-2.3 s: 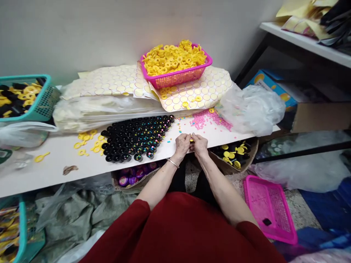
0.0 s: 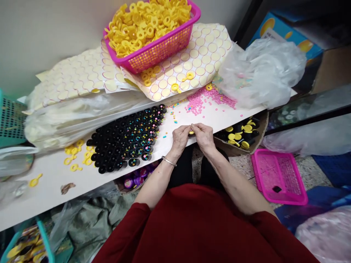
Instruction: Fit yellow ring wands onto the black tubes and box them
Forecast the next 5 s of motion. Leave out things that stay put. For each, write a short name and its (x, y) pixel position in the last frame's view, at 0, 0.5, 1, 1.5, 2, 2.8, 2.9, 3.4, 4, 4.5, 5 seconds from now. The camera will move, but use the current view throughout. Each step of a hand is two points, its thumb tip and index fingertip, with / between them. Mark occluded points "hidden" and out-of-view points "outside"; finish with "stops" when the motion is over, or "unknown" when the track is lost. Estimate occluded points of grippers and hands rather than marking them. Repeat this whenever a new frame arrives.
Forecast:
yellow ring wand: (191, 132) (192, 133) (194, 131) (193, 133) (206, 164) (208, 164) (211, 166) (207, 163) hidden hidden hidden
yellow ring wand: (175, 88) (175, 88) (175, 88) (175, 88) (175, 88) (175, 88) (175, 88) (175, 88) (175, 88) (179, 83) (191, 119)
left hand: (191, 124)/(193, 129) (191, 125)/(193, 132) (190, 124)/(191, 132) (200, 138)/(195, 134) (206, 164)/(204, 164) (211, 168)/(207, 168) (211, 169)/(208, 169) (209, 164)/(209, 165) (165, 109)/(161, 110) stops
right hand: (191, 124)/(190, 128) (192, 125)/(192, 130) (189, 127)/(192, 130) (198, 135)/(196, 128) (208, 172)/(200, 150) (205, 171)/(201, 153) (205, 170)/(203, 155) (205, 163)/(200, 154) (249, 116)/(253, 117) (173, 93)/(172, 90) (190, 119)/(192, 120)

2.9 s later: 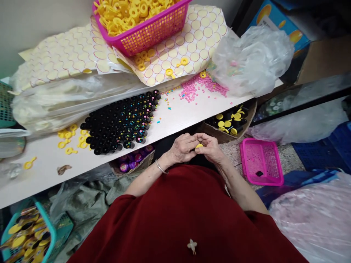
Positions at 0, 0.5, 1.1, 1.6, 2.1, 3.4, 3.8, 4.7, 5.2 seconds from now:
yellow ring wand: (169, 72) (169, 72) (169, 72) (173, 67) (183, 104) (191, 105) (184, 112) (182, 113) (181, 114)
black tube: hidden hidden hidden hidden hidden (176, 109) (179, 116) (180, 116) (181, 118)
left hand: (199, 148)/(197, 149) (198, 145)/(198, 146) (159, 94)/(155, 95) (157, 93)/(154, 95) (159, 93)/(155, 94) (176, 111)/(177, 108) (181, 118)/(180, 113) (179, 111)/(183, 113) (180, 111)/(184, 113)
right hand: (194, 149)/(193, 137) (194, 143)/(191, 136) (237, 103)/(241, 105) (167, 78)/(166, 75) (182, 105)/(184, 106) (188, 108)/(190, 104) (183, 115)/(181, 109) (178, 115)/(179, 111) (179, 107)/(180, 113)

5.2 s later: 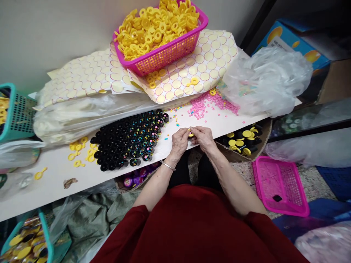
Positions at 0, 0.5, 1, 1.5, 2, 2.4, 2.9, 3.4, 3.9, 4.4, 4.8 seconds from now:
yellow ring wand: (191, 134) (191, 136) (191, 136) (192, 136) (195, 139) (204, 155) (206, 162) (202, 165) (206, 171) (240, 144) (247, 136)
black tube: (191, 137) (191, 139) (191, 141) (191, 139) (194, 144) hidden hidden hidden (204, 174) (245, 144) hidden
black tube: (166, 117) (166, 117) (166, 117) (166, 117) (166, 117) (166, 117) (166, 117) (166, 117) (166, 117) (166, 117) (174, 122)
left hand: (190, 130)/(193, 131) (189, 128)/(191, 132) (188, 130)/(191, 134) (189, 129)/(192, 134) (199, 141)/(196, 139) (206, 158)/(206, 156) (207, 164)/(207, 164) (208, 170)/(204, 168) (209, 177)/(207, 174) (171, 121)/(167, 117) (167, 121)/(166, 117)
right hand: (189, 127)/(190, 131) (187, 127)/(190, 132) (188, 127)/(190, 133) (198, 137)/(198, 136) (199, 143)/(199, 139) (204, 163)/(197, 142) (201, 170)/(195, 154) (200, 167)/(196, 160) (203, 175)/(197, 167) (236, 141)/(243, 139) (237, 130)/(240, 130)

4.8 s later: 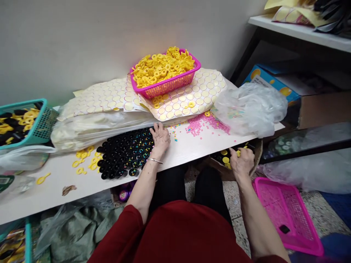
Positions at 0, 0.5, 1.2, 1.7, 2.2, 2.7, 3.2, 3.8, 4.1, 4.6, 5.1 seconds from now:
yellow ring wand: (207, 114) (206, 114) (199, 145) (197, 151) (199, 144) (185, 147) (186, 147) (186, 149) (187, 149) (187, 149) (184, 148)
black tube: (172, 137) (183, 143) (186, 148) (186, 148) (187, 148) (187, 149) (186, 150) (187, 153) (187, 153) (188, 154) (184, 150)
left hand: (167, 136)/(167, 132) (183, 144)/(182, 142) (188, 151)/(186, 144) (188, 152)/(187, 146) (189, 153)/(188, 148) (187, 151)/(187, 149) (185, 143)/(186, 147) (186, 143)/(187, 147) (185, 143)/(186, 148) (185, 142)/(186, 149) (191, 151)/(183, 141)
right hand: (229, 148)/(233, 148) (203, 114)/(203, 115) (202, 143)/(203, 144) (200, 151)/(194, 148) (198, 146)/(199, 144) (186, 149)/(185, 149) (184, 148)/(184, 147) (186, 141)/(186, 146) stops

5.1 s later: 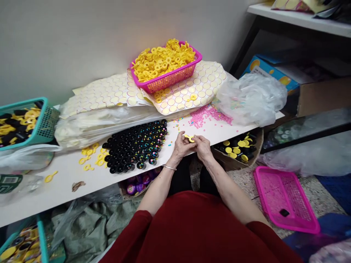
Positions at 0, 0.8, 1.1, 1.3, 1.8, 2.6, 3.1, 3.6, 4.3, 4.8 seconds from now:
yellow ring wand: (190, 139) (197, 158) (198, 164) (201, 167) (202, 171) (217, 158) hidden hidden hidden hidden
black tube: (189, 142) (196, 162) hidden hidden hidden (215, 155) hidden hidden hidden hidden
yellow ring wand: (192, 98) (192, 98) (192, 98) (192, 98) (192, 98) (192, 98) (192, 98) (192, 98) (193, 101) (200, 132)
left hand: (196, 142)/(188, 133) (202, 169)/(204, 158) (202, 173)/(204, 164) (204, 176)/(204, 168) (207, 180)/(206, 171) (204, 171)/(208, 160) (168, 131)/(162, 129) (167, 131)/(163, 129) (166, 132)/(164, 128) (168, 131)/(169, 129)
right hand: (192, 134)/(194, 138) (196, 148)/(194, 151) (197, 164)/(194, 161) (199, 171)/(198, 163) (199, 178)/(197, 167) (212, 160)/(212, 151) (224, 131)/(225, 131) (194, 118)/(193, 118) (192, 103)/(193, 102) (198, 134)/(199, 132)

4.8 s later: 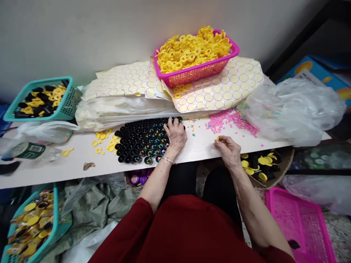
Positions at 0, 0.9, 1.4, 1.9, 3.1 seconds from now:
yellow ring wand: (218, 139) (199, 146) (205, 147) (204, 146) (230, 185)
black tube: hidden (195, 148) (202, 148) (202, 150) (222, 185)
left hand: (182, 130)/(183, 128) (194, 149)/(199, 144) (203, 142)/(204, 146) (203, 142)/(202, 145) (226, 193)/(232, 182)
right hand: (215, 140)/(216, 137) (200, 148)/(199, 144) (201, 146)/(200, 144) (204, 141)/(201, 144) (228, 161)/(220, 170)

